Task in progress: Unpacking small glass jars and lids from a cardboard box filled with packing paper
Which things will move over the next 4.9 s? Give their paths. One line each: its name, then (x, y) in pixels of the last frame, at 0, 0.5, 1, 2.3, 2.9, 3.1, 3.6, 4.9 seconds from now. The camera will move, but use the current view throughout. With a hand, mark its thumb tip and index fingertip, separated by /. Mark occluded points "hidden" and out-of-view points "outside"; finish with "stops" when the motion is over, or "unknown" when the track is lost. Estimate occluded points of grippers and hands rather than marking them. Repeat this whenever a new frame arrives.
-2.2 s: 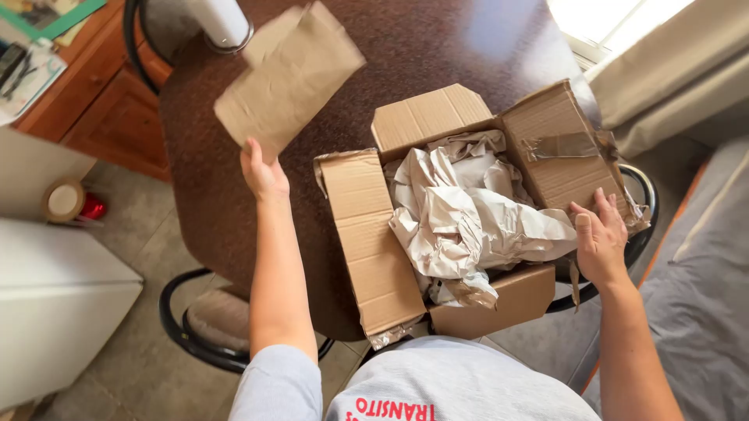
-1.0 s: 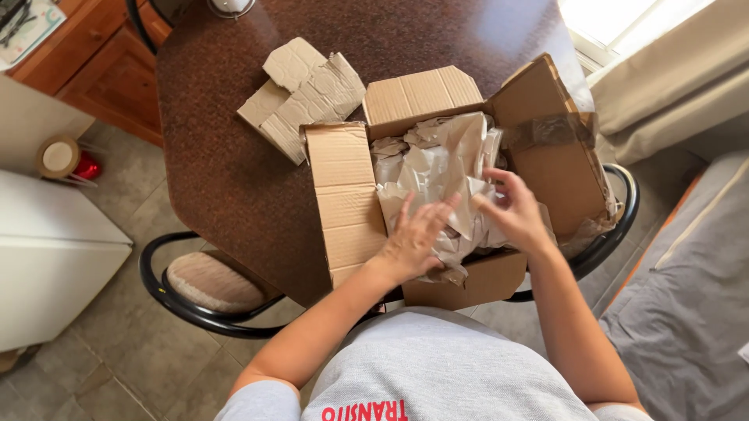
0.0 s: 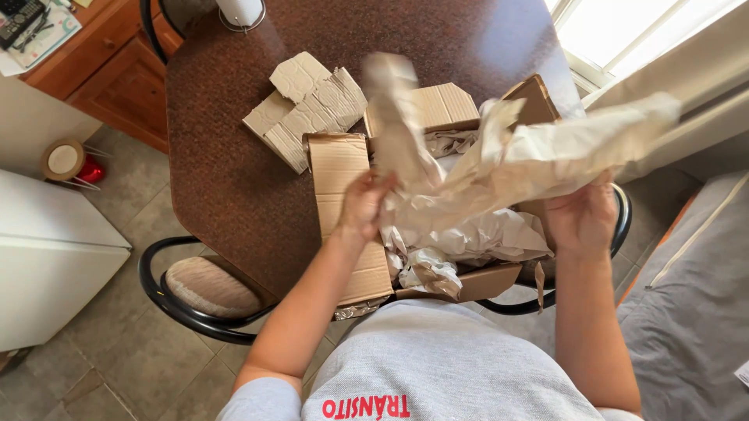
long crumpled packing paper: (491, 170) (429, 150) (457, 31) (481, 78) stops
white packing paper sheet: (480, 237) (480, 237) (446, 211) (433, 256) (443, 245) stops
beige wrapping paper: (426, 156) (426, 156) (426, 156) (426, 156) (426, 156) (426, 156) (426, 156) (439, 168)
flat clear glass bottle: hidden hidden hidden hidden (442, 195) (446, 183) (261, 160) (271, 200)
left hand: (399, 179)/(395, 179) (366, 155)/(357, 144) (410, 172)/(399, 135) (408, 291)/(410, 295) (403, 250)/(408, 229) (415, 211)/(399, 176) (259, 165)/(243, 152) (455, 191)/(462, 190)
right hand: (602, 174)/(596, 140) (534, 205)/(533, 161) (484, 39)/outside (453, 242)/(448, 219) (442, 217)/(442, 200) (457, 186)/(433, 174) (447, 159)/(436, 146) (484, 221)/(487, 222)

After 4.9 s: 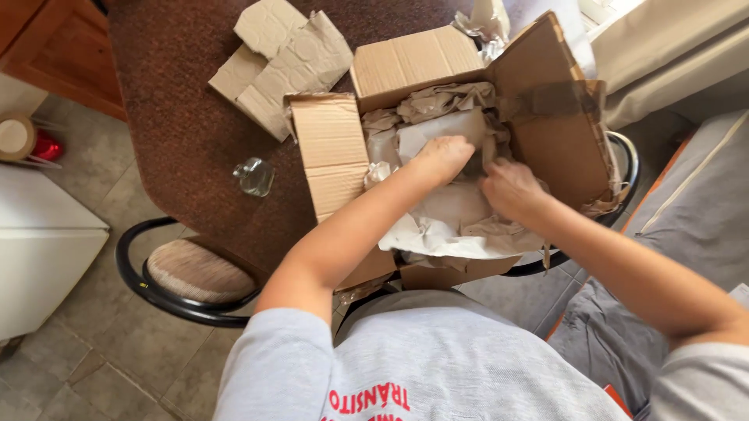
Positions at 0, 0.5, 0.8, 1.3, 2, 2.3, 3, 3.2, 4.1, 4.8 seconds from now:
beige wrapping paper: (439, 134) (441, 135) (461, 125) (443, 136) stops
small glass jar: hidden hidden (450, 149) (419, 141) (402, 139) (413, 145) (340, 181) (261, 216) (261, 233) (266, 226)
small glass jar: hidden hidden hidden hidden (462, 150) (451, 159) (354, 173) (279, 202) hidden (273, 210)
left hand: (457, 159)/(464, 157) (465, 160)/(464, 158) (451, 165)/(454, 137) (411, 133)/(430, 119) (426, 142)/(423, 127) (440, 154)/(435, 125) (366, 183)/(309, 132) (283, 205)/(219, 181) (280, 236)/(230, 222) (327, 163)/(432, 156)
right hand: (487, 189)/(490, 189) (486, 188)/(487, 180) (464, 175)/(474, 174) (457, 170)/(474, 167) (467, 164)/(467, 139) (454, 170)/(459, 144) (356, 197)/(348, 188) (273, 218)/(274, 211) (255, 239)/(266, 229) (411, 183)/(433, 158)

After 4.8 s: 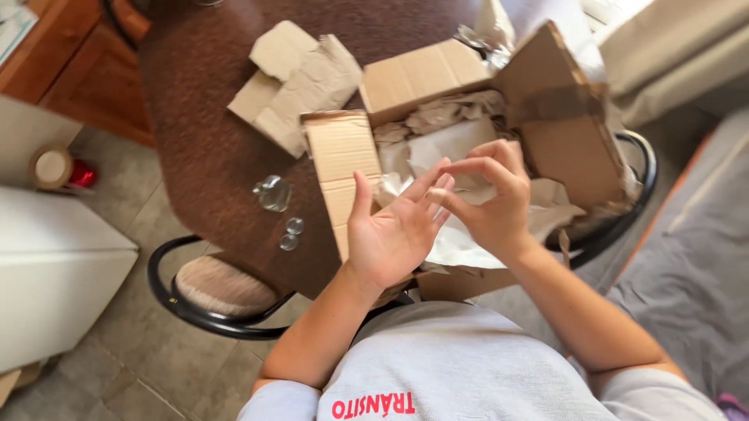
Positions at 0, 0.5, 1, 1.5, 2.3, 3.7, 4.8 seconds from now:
white packing paper sheet: (480, 234) (480, 234) (480, 234) (446, 225) (463, 216) (463, 216) (457, 221)
beige wrapping paper: (451, 146) (451, 146) (451, 146) (451, 146) (450, 144) (497, 173) (474, 144)
left hand: (348, 175)/(447, 164) (478, 220)/(465, 158) (453, 208)/(459, 197) (445, 256)/(439, 253) (473, 160)/(468, 166) (452, 149)/(439, 124) (419, 207)/(417, 194)
right hand: (428, 190)/(447, 165) (481, 197)/(482, 195) (479, 210)/(478, 203) (460, 202)/(463, 199) (488, 191)/(485, 178) (574, 206)/(561, 212) (467, 154)/(463, 127)

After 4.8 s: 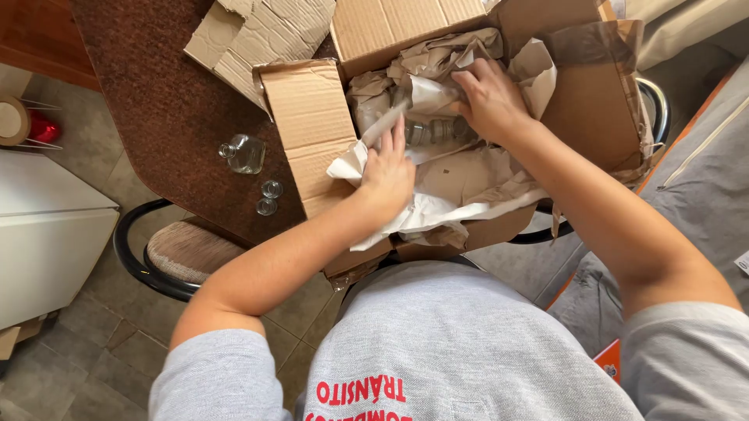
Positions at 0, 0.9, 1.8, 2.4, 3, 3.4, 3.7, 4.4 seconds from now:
small glass jar: hidden (435, 116) (368, 113) (380, 138) (245, 184) (265, 243) (287, 218) (283, 223)
small glass jar: hidden hidden (424, 124) (423, 145) (288, 158) (274, 219) (289, 200) (294, 197)
left hand: (405, 175)/(403, 159) (442, 145)/(432, 92) (397, 130)/(392, 113) (413, 138)/(419, 136) (289, 183)/(263, 143) (275, 227)/(256, 227) (290, 203)/(270, 208) (286, 220)/(267, 223)
right hand: (460, 110)/(457, 79) (444, 107)/(458, 131) (428, 143)/(434, 110) (429, 150)/(420, 133) (403, 135)/(413, 121) (424, 124)/(431, 119) (414, 145)/(430, 127) (413, 152)/(435, 138)

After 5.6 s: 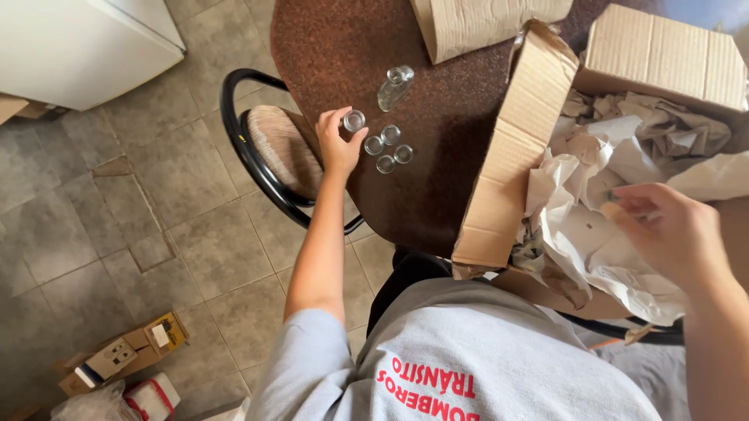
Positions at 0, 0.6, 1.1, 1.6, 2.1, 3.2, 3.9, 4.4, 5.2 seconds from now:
beige wrapping paper: (650, 170) (650, 170) (640, 166) (729, 171) (685, 156) (649, 150) stops
small glass jar: hidden hidden hidden (654, 201) (639, 191) (567, 176) (568, 169) (560, 170) (517, 196)
small glass jar: hidden hidden hidden hidden hidden (613, 135) (646, 190) (627, 188) (565, 193)
left hand: (366, 128)/(351, 109) (350, 131)/(351, 100) (633, 238)/(655, 238) (675, 246)/(710, 192) (678, 199)/(691, 177) (610, 198)/(612, 176) (640, 192)/(637, 149) (617, 191)/(610, 158) (565, 220)/(544, 187)
right hand: (610, 211)/(617, 199) (649, 212)/(642, 199) (596, 201)/(623, 203) (716, 201)/(675, 198) (605, 166)/(611, 160) (601, 141)/(622, 111) (643, 174)/(600, 182) (603, 198)/(590, 191) (565, 203)/(578, 174)

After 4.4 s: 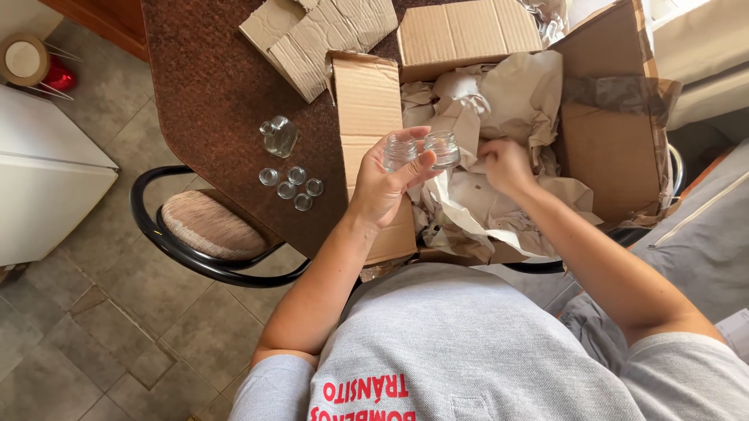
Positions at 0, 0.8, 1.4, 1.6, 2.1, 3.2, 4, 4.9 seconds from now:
beige wrapping paper: (503, 103) (503, 103) (503, 103) (503, 103) (503, 103) (489, 117) (497, 121) (501, 109)
small glass jar: (400, 152) (370, 187) (245, 167) (260, 153) (263, 153) (270, 157) stops
small glass jar: (440, 149) (389, 171) (319, 161) (302, 158) (276, 156) (288, 160) stops
left hand: (430, 154)/(423, 129) (387, 195)/(361, 175) (255, 170)/(233, 158) (267, 160)/(249, 147) (263, 160)/(253, 141) (445, 180)/(441, 183) (450, 153)/(467, 145) (479, 156)/(470, 148)
right hand: (485, 156)/(475, 153) (393, 180)/(395, 152) (292, 136)/(298, 136) (295, 146)/(301, 142) (280, 148)/(284, 145) (482, 164)/(481, 151) (531, 95)/(522, 100) (483, 136)/(493, 113)

